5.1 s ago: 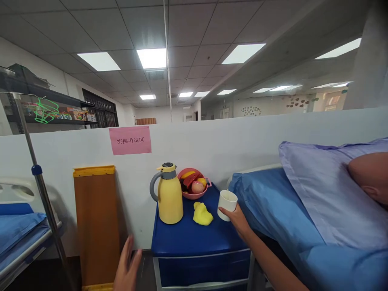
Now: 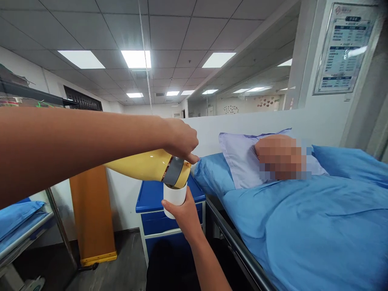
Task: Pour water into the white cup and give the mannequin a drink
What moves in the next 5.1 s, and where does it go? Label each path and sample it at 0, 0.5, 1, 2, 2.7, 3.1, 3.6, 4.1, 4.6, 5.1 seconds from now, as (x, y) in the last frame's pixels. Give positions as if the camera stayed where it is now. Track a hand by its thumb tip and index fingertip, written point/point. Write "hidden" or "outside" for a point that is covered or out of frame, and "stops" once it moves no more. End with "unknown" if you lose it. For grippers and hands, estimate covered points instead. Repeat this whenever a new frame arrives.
white cup with straw: (174, 200) (208, 200) (207, 203) (194, 206) (214, 206) (222, 205) (293, 191) (312, 190) (324, 191) (332, 187)
yellow thermos jug: (149, 165) (149, 174) (150, 180) (142, 177) (148, 176) (146, 178) (146, 178) (146, 178) hidden hidden
yellow cloth: hidden (174, 186) (174, 186) (174, 186) (174, 186) (176, 186) (209, 194) (253, 182) (283, 172) (290, 184)
right hand: (163, 201)/(174, 184) (199, 199)/(205, 190) (200, 199)/(206, 196) (190, 202)/(194, 200) (207, 203)/(212, 199) (215, 202)/(220, 197) (283, 190)/(282, 185) (307, 187)/(298, 184) (322, 187)/(307, 181) (333, 183)/(310, 182)

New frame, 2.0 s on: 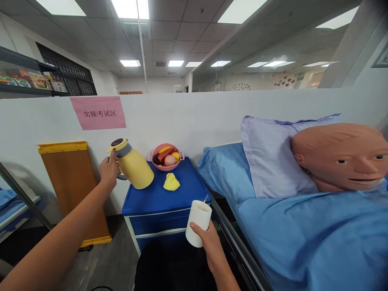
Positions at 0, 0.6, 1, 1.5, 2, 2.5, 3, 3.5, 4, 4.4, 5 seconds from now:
white cup with straw: (198, 223) (232, 235) (242, 231) outside outside outside outside outside outside outside outside
yellow cloth: (172, 183) (172, 183) (174, 183) (217, 199) (292, 197) (348, 188) (348, 204) (355, 211) (358, 210) (359, 209) (364, 210)
left hand: (114, 151)/(117, 160) (131, 146)/(130, 151) (176, 187)/(172, 177) (211, 204)/(219, 195) (297, 193)/(267, 182) (364, 186)/(329, 176) (364, 208)/(321, 194) (371, 212)/(323, 196) (372, 214)/(329, 198) (377, 216)/(335, 199) (378, 214)/(338, 199)
right hand: (193, 219)/(197, 210) (223, 232)/(226, 218) (233, 230)/(237, 214) (374, 234)/(356, 215) outside/(366, 207) outside outside outside outside outside/(387, 205) outside

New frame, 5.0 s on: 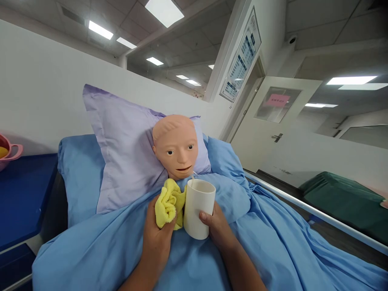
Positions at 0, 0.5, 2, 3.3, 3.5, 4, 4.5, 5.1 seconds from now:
white cup with straw: (199, 209) (198, 208) (224, 203) (220, 204) (222, 204) (220, 205) (211, 211) (201, 216)
yellow cloth: (170, 204) (169, 203) (192, 186) (192, 183) (199, 183) (193, 183) (158, 200) (147, 200)
left hand: (173, 207)/(163, 194) (174, 206)/(162, 193) (181, 197)/(199, 187) (188, 191)/(197, 188) (195, 188)/(203, 182) (189, 188)/(197, 186) (159, 195)/(147, 186) (146, 195)/(140, 191)
right hand: (198, 213)/(188, 194) (196, 208)/(187, 190) (226, 198)/(214, 189) (222, 199)/(213, 189) (223, 199)/(212, 190) (220, 200)/(211, 191) (207, 216)/(199, 196) (194, 221)/(189, 199)

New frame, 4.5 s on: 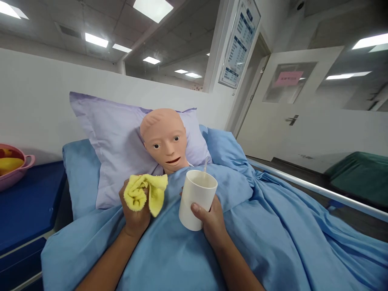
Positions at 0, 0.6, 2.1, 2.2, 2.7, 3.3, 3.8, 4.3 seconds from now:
white cup with straw: (198, 200) (187, 205) (185, 202) stops
yellow cloth: (146, 192) (138, 194) stops
left hand: (146, 188)/(136, 181) (134, 189)/(131, 186) stops
right hand: (190, 204)/(189, 186) (178, 209)/(178, 190) (176, 202)/(177, 190) stops

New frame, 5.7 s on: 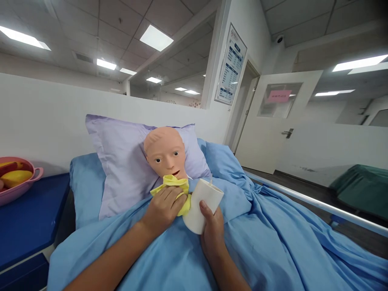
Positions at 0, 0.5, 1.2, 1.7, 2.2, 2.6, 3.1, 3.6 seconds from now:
white cup with straw: (202, 206) (201, 206) (201, 206) (200, 206) (142, 200) (102, 196) (5, 209) (15, 209)
yellow cloth: (174, 190) (172, 189) (176, 186) (173, 192) (46, 225) outside outside outside
left hand: (182, 199)/(187, 194) (183, 199)/(188, 195) (178, 197)/(186, 194) (175, 199)/(180, 194) (39, 232)/(49, 213) outside outside outside

